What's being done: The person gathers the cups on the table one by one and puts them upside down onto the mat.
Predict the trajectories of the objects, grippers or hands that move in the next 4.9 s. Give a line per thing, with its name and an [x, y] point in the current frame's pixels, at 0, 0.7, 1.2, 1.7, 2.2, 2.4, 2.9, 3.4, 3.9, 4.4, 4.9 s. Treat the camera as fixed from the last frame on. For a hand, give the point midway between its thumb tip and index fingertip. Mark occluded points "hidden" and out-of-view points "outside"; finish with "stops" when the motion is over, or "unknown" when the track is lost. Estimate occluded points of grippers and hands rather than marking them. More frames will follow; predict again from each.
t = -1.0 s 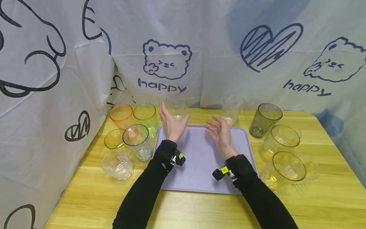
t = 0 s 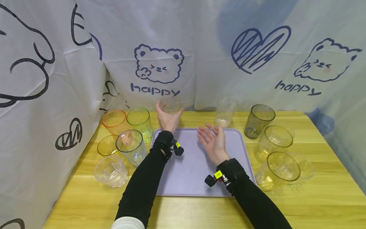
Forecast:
clear tall glass: [170, 110] [179, 108] [186, 120] [191, 131] [195, 135] [195, 134] [199, 132] [207, 131] [204, 138] [201, 143] [199, 143]
left hand: [172, 105] [181, 101] [186, 114] [185, 125] [190, 129] [191, 128] [186, 125] [195, 132] [203, 140] [201, 142] [196, 143]
right hand: [208, 125] [205, 128] [206, 132] [204, 130] [205, 129] [205, 129] [212, 127] [218, 127] [210, 129] [206, 132] [201, 133]

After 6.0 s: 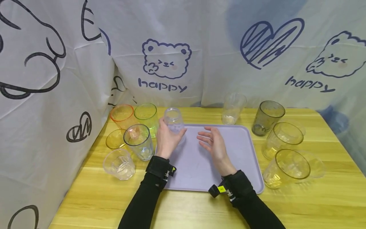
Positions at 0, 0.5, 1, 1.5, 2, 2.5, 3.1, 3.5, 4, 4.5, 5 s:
left hand: [176, 123] [174, 122] [180, 119] [175, 118] [178, 118] [190, 131] [197, 138] [218, 138] [237, 141] [246, 147] [249, 152]
right hand: [206, 127] [203, 129] [202, 132] [199, 135] [199, 135] [202, 137] [212, 141] [237, 139] [279, 146] [295, 158] [288, 159]

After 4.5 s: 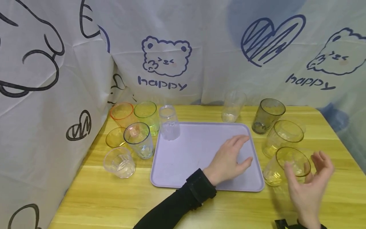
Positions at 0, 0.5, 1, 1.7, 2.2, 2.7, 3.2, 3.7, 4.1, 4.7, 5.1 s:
amber tall glass: [287, 167] [287, 167] [286, 165] [284, 161] [256, 142] [232, 128] [227, 128] [222, 128] [218, 128] [211, 129] [210, 133]
left hand: [246, 145] [249, 150] [249, 151] [242, 145] [220, 130] [202, 123] [204, 124] [208, 127] [205, 127] [202, 127] [203, 128]
right hand: [295, 156] [288, 157] [282, 154] [277, 152] [255, 135] [239, 120] [240, 117] [235, 117] [232, 117] [238, 117] [220, 129]

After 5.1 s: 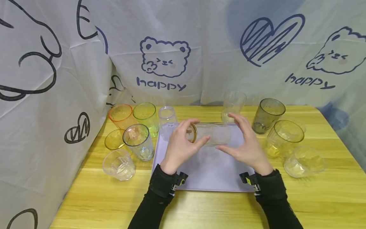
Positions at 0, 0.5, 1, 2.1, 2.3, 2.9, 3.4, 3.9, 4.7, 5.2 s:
amber tall glass: [209, 134] [208, 136] [207, 139] [203, 123] [199, 121] [192, 121] [190, 124] stops
left hand: [202, 129] [204, 129] [206, 131] [178, 111] [174, 111] [170, 117] [171, 118] [171, 118] [172, 117] [167, 117]
right hand: [220, 130] [207, 139] [205, 140] [197, 128] [194, 124] [187, 121] [185, 124] [188, 128] [190, 128] [194, 124]

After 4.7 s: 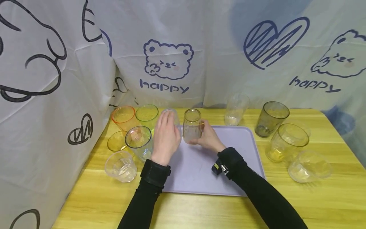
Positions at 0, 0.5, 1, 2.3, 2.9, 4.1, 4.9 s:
blue-grey tall glass: [141, 143] [141, 143] [141, 143] [141, 143] [143, 143] [144, 139] [165, 138]
left hand: [174, 119] [170, 119] [146, 119] [147, 125] [148, 128] [147, 125] [165, 125]
right hand: [192, 131] [196, 126] [200, 125] [182, 136] [181, 138] [181, 136] [187, 134]

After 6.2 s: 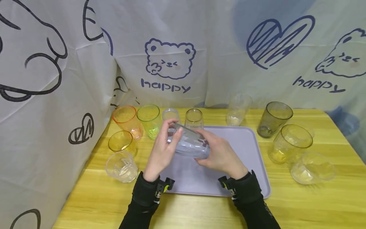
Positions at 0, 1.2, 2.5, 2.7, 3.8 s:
blue-grey tall glass: [189, 141] [199, 152] [204, 142] [205, 138] [209, 137]
left hand: [180, 125] [197, 151] [195, 143] [197, 141] [202, 142]
right hand: [193, 144] [207, 150] [211, 130] [215, 122] [207, 122]

